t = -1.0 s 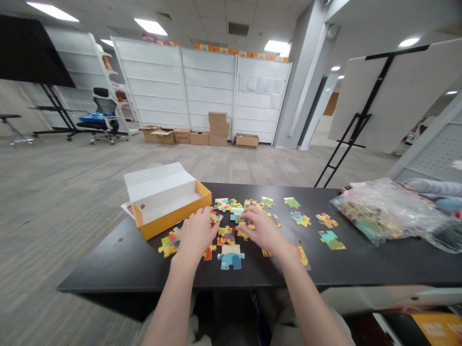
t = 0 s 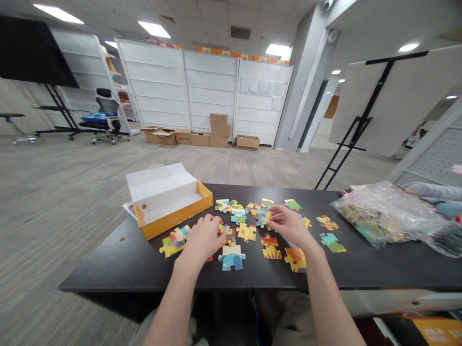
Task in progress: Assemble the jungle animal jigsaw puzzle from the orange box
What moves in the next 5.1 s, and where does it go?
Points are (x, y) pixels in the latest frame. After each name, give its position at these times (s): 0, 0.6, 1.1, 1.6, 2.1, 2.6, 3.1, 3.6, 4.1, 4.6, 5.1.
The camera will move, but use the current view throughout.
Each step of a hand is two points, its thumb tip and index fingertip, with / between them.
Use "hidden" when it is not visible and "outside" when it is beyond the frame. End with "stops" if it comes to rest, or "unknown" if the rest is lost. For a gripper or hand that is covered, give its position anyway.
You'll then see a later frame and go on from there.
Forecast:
gray, blue and yellow puzzle piece: (268, 220) (257, 231) (232, 233) (259, 250) (254, 249) stops
green, yellow and red puzzle piece: hidden hidden (272, 225) (271, 224) (274, 220) (253, 218) (247, 219) (248, 222) (271, 225) (269, 219) (304, 216)
light blue and yellow puzzle piece: (306, 222) (306, 222) (306, 222) (306, 222) (306, 222) (306, 222) (306, 222) (298, 222) (300, 240) stops
left hand: (221, 231)/(221, 223) (253, 240)/(259, 219) (235, 223)/(237, 212) (255, 255)/(260, 238) (256, 258)/(257, 237) (250, 223)/(247, 215) (242, 218)/(241, 212) (244, 220)/(245, 214) (263, 223)/(266, 217) (265, 223)/(265, 213) (259, 225)/(260, 215)
right hand: (268, 221)/(268, 212) (265, 228)/(260, 221) (285, 218)/(283, 216) (267, 227)/(270, 224) (272, 224)/(272, 216) (257, 225)/(255, 210) (253, 225)/(252, 215) (292, 225)/(290, 220) (292, 229)/(293, 229) (270, 228)/(267, 215) (304, 220)/(300, 214)

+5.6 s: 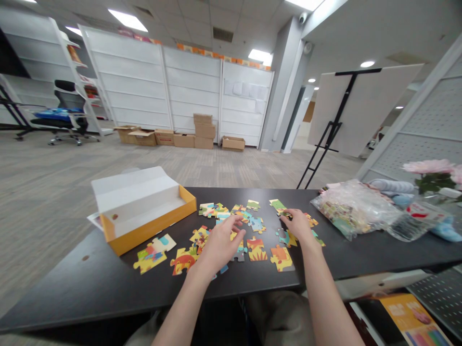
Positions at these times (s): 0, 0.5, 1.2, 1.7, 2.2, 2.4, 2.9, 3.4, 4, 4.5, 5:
left hand: (243, 230)/(245, 220) (244, 231)/(247, 223) (243, 231)/(246, 223) (243, 228)/(245, 221) (242, 229)/(244, 221) (242, 230)/(244, 223) (238, 238)/(241, 234) (236, 237)/(238, 234) (237, 237)/(238, 235) (234, 238)/(235, 235) (230, 237)/(232, 233)
right hand: (282, 215)/(282, 213) (282, 215)/(281, 213) (281, 217)/(285, 210) (281, 217)/(286, 212) (280, 215)/(284, 211) (280, 215)/(284, 210) (259, 219)/(256, 217) (252, 211)/(253, 201) (256, 207)/(254, 198) stops

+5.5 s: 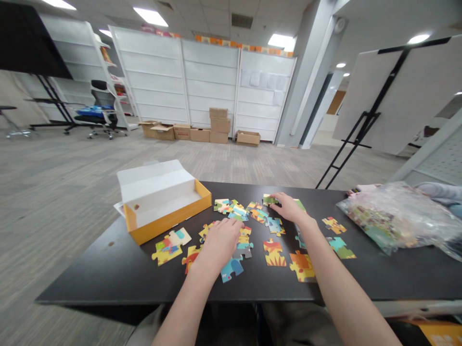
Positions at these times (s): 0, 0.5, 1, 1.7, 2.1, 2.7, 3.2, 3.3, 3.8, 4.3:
green treetop puzzle piece with cream edge: (269, 200) hidden hidden (268, 200) (269, 202) (255, 198) (249, 200) stops
orange and green multicolored puzzle piece: (254, 208) (254, 208) (254, 205) (244, 207) (244, 210) stops
left hand: (237, 231)/(243, 230) (240, 230)/(241, 229) (241, 227)/(243, 222) (251, 210)/(251, 208) (253, 214)/(252, 212) (255, 213)/(254, 213) (250, 208)/(251, 213) (248, 206)/(249, 213) (245, 206)/(244, 216) (246, 206)/(243, 215)
right hand: (271, 204)/(268, 198) (258, 208)/(260, 203) (256, 208)/(258, 202) (270, 200)/(270, 198) (267, 205)/(270, 198) (258, 198)/(262, 196) (250, 200)/(256, 197) stops

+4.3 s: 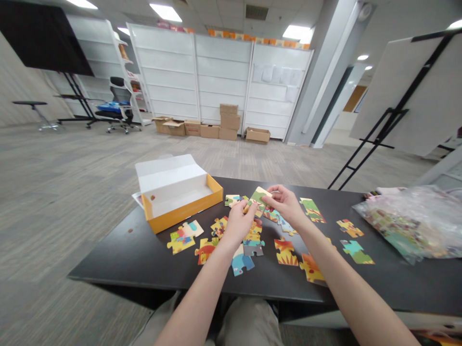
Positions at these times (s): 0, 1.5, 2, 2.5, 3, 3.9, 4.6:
green treetop puzzle piece with cream edge: (261, 197) (235, 182) (241, 192) (241, 203) (242, 202) (242, 196) (241, 196)
orange and green multicolored puzzle piece: (255, 208) (227, 195) (236, 203) (238, 211) (241, 210) (241, 202) (241, 202)
cream, green and blue edge puzzle piece: (232, 199) (243, 203) (259, 207) (265, 206) (265, 199) (272, 196) (276, 202)
left hand: (259, 203)/(256, 211) (231, 189)/(232, 195) (237, 198)/(236, 202) (236, 206)/(234, 200) (240, 211)/(241, 210) (239, 208)/(238, 201) (245, 214)/(240, 205)
right hand: (261, 198)/(268, 195) (241, 210)/(237, 206) (258, 214)/(254, 210) (262, 212)/(258, 210) (259, 205)/(261, 199) (266, 203)/(267, 198) (271, 208)/(272, 204)

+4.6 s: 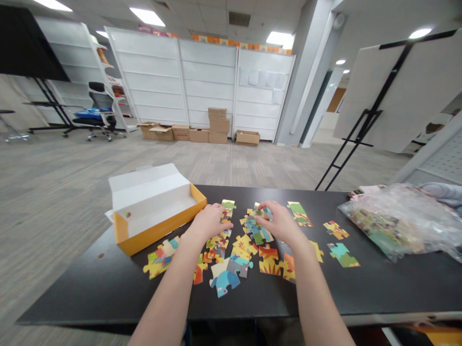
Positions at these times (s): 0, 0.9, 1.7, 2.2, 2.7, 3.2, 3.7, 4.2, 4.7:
cream, green and blue edge puzzle piece: (262, 210) (240, 200) (238, 204) stops
yellow, green and blue puzzle piece: hidden hidden hidden (260, 220) (263, 218) (263, 220) (255, 220) (243, 221) (231, 236)
left hand: (232, 225)/(227, 214) (228, 220)/(228, 212) (221, 219)/(229, 213) (221, 219)/(228, 213) (225, 219)/(231, 213) (249, 225)/(257, 218) (255, 232)/(254, 218) (244, 230)/(245, 212) (231, 260)/(233, 233)
right hand: (258, 217)/(258, 213) (240, 206)/(240, 201) (235, 207)/(233, 205) (263, 201)/(263, 199) (262, 217)/(262, 216) (261, 224)/(260, 215) (263, 220)/(257, 213) (265, 222)/(266, 218) (260, 223)/(264, 216)

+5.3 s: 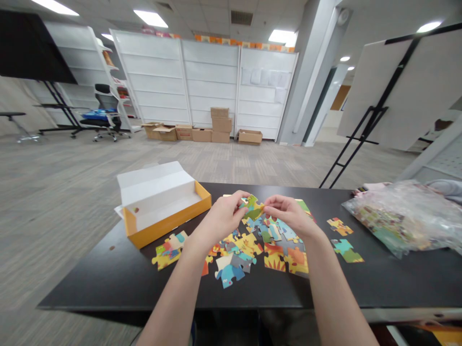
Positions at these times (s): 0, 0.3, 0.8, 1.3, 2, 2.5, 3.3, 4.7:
lime green and yellow puzzle piece: (253, 207) (227, 230) (227, 231) (228, 235) hidden hidden hidden hidden
turquoise and green puzzle piece: (269, 233) (271, 231) (272, 230) (265, 221) (255, 219) (253, 220) (251, 220) (255, 225)
left hand: (244, 209)/(249, 197) (222, 222)/(229, 220) (223, 225)/(223, 220) (233, 221)/(234, 214) (245, 221)/(247, 221) (242, 223)/(241, 224) (240, 219)/(239, 222) (250, 223)/(254, 218)
right hand: (262, 209)/(264, 209) (275, 235)/(270, 223) (277, 241)/(272, 225) (273, 220)/(272, 217) (258, 211)/(261, 209) (257, 212)/(261, 210) (255, 213)/(259, 211) (255, 211)/(252, 213)

